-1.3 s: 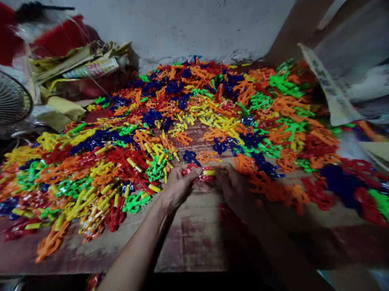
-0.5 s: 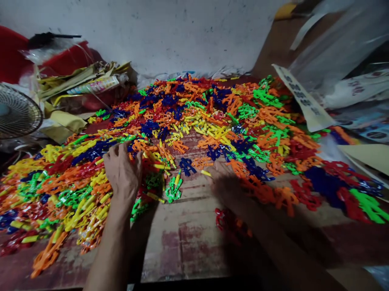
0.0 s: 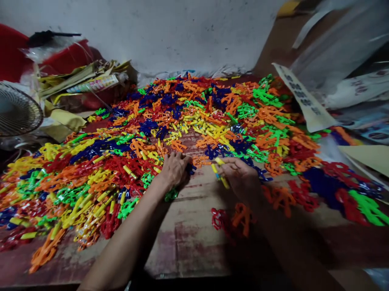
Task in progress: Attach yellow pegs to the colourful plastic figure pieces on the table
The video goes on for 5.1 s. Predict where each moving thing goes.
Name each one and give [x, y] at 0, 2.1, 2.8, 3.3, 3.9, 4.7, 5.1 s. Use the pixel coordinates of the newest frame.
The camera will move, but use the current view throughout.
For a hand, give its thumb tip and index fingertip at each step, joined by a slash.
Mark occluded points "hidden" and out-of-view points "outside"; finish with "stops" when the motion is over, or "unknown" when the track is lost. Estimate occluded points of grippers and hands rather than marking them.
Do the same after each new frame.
dark blue plastic figure: [190, 169] [190, 189] [158, 185] stops
orange plastic figure: [201, 161] [201, 161] [205, 160] [199, 177] [197, 183] [191, 185] [141, 156]
yellow peg: hidden hidden [213, 170] [217, 172] [205, 181] [203, 184] hidden
left hand: [185, 171]/[190, 161] [198, 185]/[197, 190] [197, 162]/[196, 159] [203, 182]/[199, 180] [199, 177]/[199, 185] [203, 183]/[196, 192] [145, 156]/[142, 158]

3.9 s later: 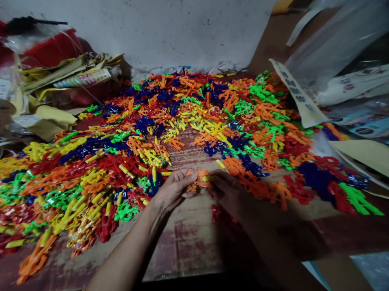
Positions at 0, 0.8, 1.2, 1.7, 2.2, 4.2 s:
orange plastic figure: [197, 180] [192, 183] [138, 154] hidden hidden hidden
orange plastic figure: [175, 143] [175, 143] [175, 143] [183, 149] [195, 157] hidden
yellow peg: hidden hidden hidden [216, 165] [225, 168] hidden
left hand: [200, 175]/[199, 183] [204, 181]/[196, 190] [143, 155]/[139, 156] [175, 147]/[180, 139] [206, 159]/[200, 165] [199, 141]/[197, 136]
right hand: [213, 177]/[210, 177] [207, 187]/[210, 185] [229, 175]/[223, 174] [219, 164]/[219, 161] [230, 165]/[222, 166] [228, 175]/[223, 172]

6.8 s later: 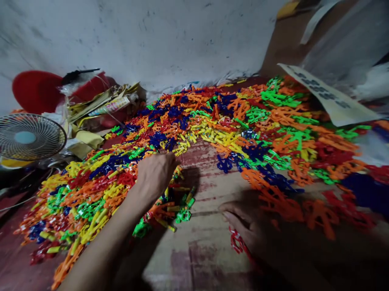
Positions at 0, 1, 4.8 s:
left hand: [177, 162]/[172, 166] [202, 161]/[189, 164] [214, 190]/[213, 188]
right hand: [227, 212]/[221, 214] [282, 195]/[275, 197] [242, 193]/[242, 195]

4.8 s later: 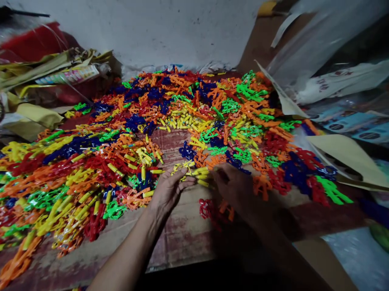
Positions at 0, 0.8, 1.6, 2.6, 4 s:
yellow plastic figure: [187, 170] [188, 177] [191, 176] [192, 179] hidden
left hand: [188, 169]/[187, 169] [192, 175]/[191, 174] [192, 173]/[191, 173] [197, 180]/[196, 180] [204, 171]/[198, 170]
right hand: [211, 172]/[210, 173] [208, 176]/[205, 179] [211, 176]/[209, 178] [210, 182]/[207, 183] [216, 178]/[212, 181]

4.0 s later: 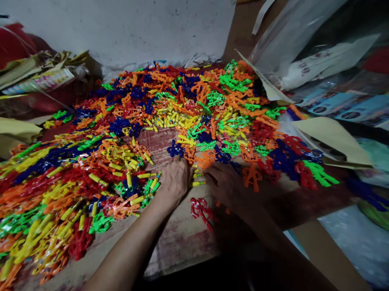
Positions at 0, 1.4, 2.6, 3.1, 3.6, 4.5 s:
orange plastic figure: [190, 155] [188, 178] [142, 165] hidden hidden hidden
yellow peg: hidden [197, 169] [158, 167] hidden hidden hidden
yellow peg: hidden [209, 162] [205, 172] hidden hidden hidden
yellow peg: hidden hidden hidden hidden [210, 171] [210, 181]
left hand: [193, 169]/[187, 169] [189, 170]/[188, 174] [150, 165]/[146, 161] [176, 147]/[177, 149] [183, 139]/[183, 141] [177, 165]/[180, 163]
right hand: [206, 175]/[203, 178] [201, 168]/[203, 174] [203, 174]/[197, 170] [189, 175]/[186, 177] [202, 170]/[200, 175] [191, 175]/[194, 173]

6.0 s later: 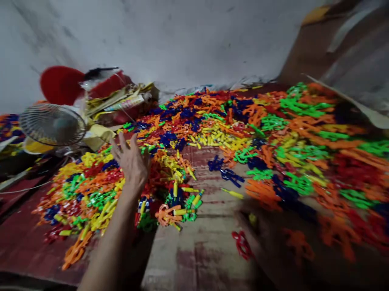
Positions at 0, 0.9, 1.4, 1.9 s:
dark blue plastic figure: [232, 176] [231, 184] [241, 190] [240, 196]
yellow peg: [253, 219] [260, 196] [260, 189] [256, 199]
left hand: [151, 152]/[143, 137] [235, 185]/[233, 180] [257, 180]/[242, 182] [250, 190]/[242, 192]
right hand: [234, 212]/[236, 216] [264, 200]/[256, 192] [270, 188]/[264, 192] [265, 200]/[260, 199]

